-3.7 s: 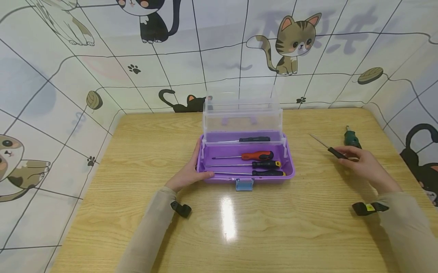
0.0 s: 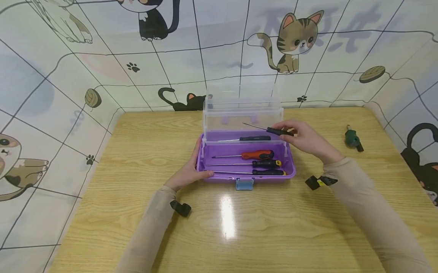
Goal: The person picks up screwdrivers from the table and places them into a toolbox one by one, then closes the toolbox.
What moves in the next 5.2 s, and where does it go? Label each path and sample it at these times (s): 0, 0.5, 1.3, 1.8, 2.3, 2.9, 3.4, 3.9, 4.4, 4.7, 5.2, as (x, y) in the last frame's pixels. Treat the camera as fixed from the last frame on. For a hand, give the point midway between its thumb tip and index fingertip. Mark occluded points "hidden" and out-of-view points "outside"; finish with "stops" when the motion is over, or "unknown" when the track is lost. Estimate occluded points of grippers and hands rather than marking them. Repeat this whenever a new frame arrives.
thin black-handled screwdriver: (269, 130) (265, 129) (257, 130) (255, 130) (251, 129) stops
right hand: (279, 132) (275, 131) (267, 130) (265, 130) (263, 129) (266, 127) (272, 133) (279, 133) (288, 132) (292, 131) (296, 136)

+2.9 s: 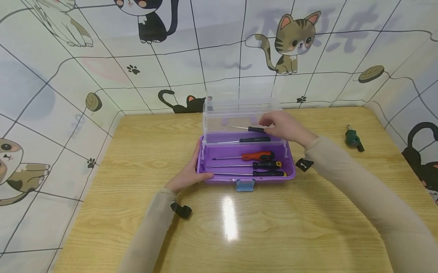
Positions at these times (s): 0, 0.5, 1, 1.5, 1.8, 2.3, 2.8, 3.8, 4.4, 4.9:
right hand: (266, 128) (271, 133) (278, 133) (287, 132) (292, 131) (295, 136) (300, 141) (317, 142) (324, 142) (333, 138)

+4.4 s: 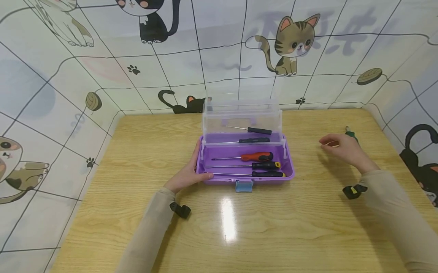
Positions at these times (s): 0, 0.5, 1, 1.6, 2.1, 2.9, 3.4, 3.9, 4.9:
stubby green screwdriver: (350, 133) (350, 133) (350, 133) (350, 136) (350, 135) (340, 138) (337, 136) (328, 136) (319, 132)
right hand: (323, 143) (332, 139) (344, 134) (354, 133) (354, 134) (344, 138) (338, 137) (329, 136) (320, 132)

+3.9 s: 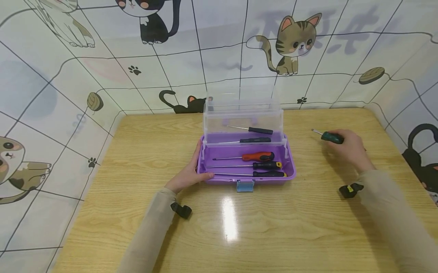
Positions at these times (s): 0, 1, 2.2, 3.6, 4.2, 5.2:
stubby green screwdriver: (329, 136) (320, 132) (313, 122) (287, 114) (280, 108) (269, 102)
right hand: (330, 136) (321, 132) (312, 123) (287, 115) (281, 110) (270, 104)

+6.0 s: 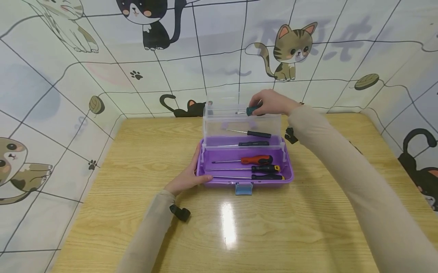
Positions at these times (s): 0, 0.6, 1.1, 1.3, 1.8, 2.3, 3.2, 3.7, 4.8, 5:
right hand: (255, 112) (261, 106) (273, 109) (280, 110) (290, 120) (298, 128) (314, 133) (328, 133) (345, 138) (346, 138)

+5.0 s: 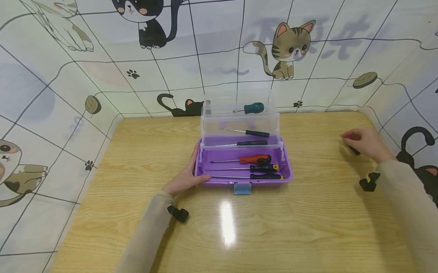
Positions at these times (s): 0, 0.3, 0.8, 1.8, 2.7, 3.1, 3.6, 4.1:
mini black screwdriver: (352, 148) (352, 148) (350, 143) (349, 144) (338, 138) (335, 133) (326, 127) (320, 124)
right hand: (345, 137) (351, 139) (352, 142) (352, 144) (341, 139) (339, 134) (330, 128) (324, 125)

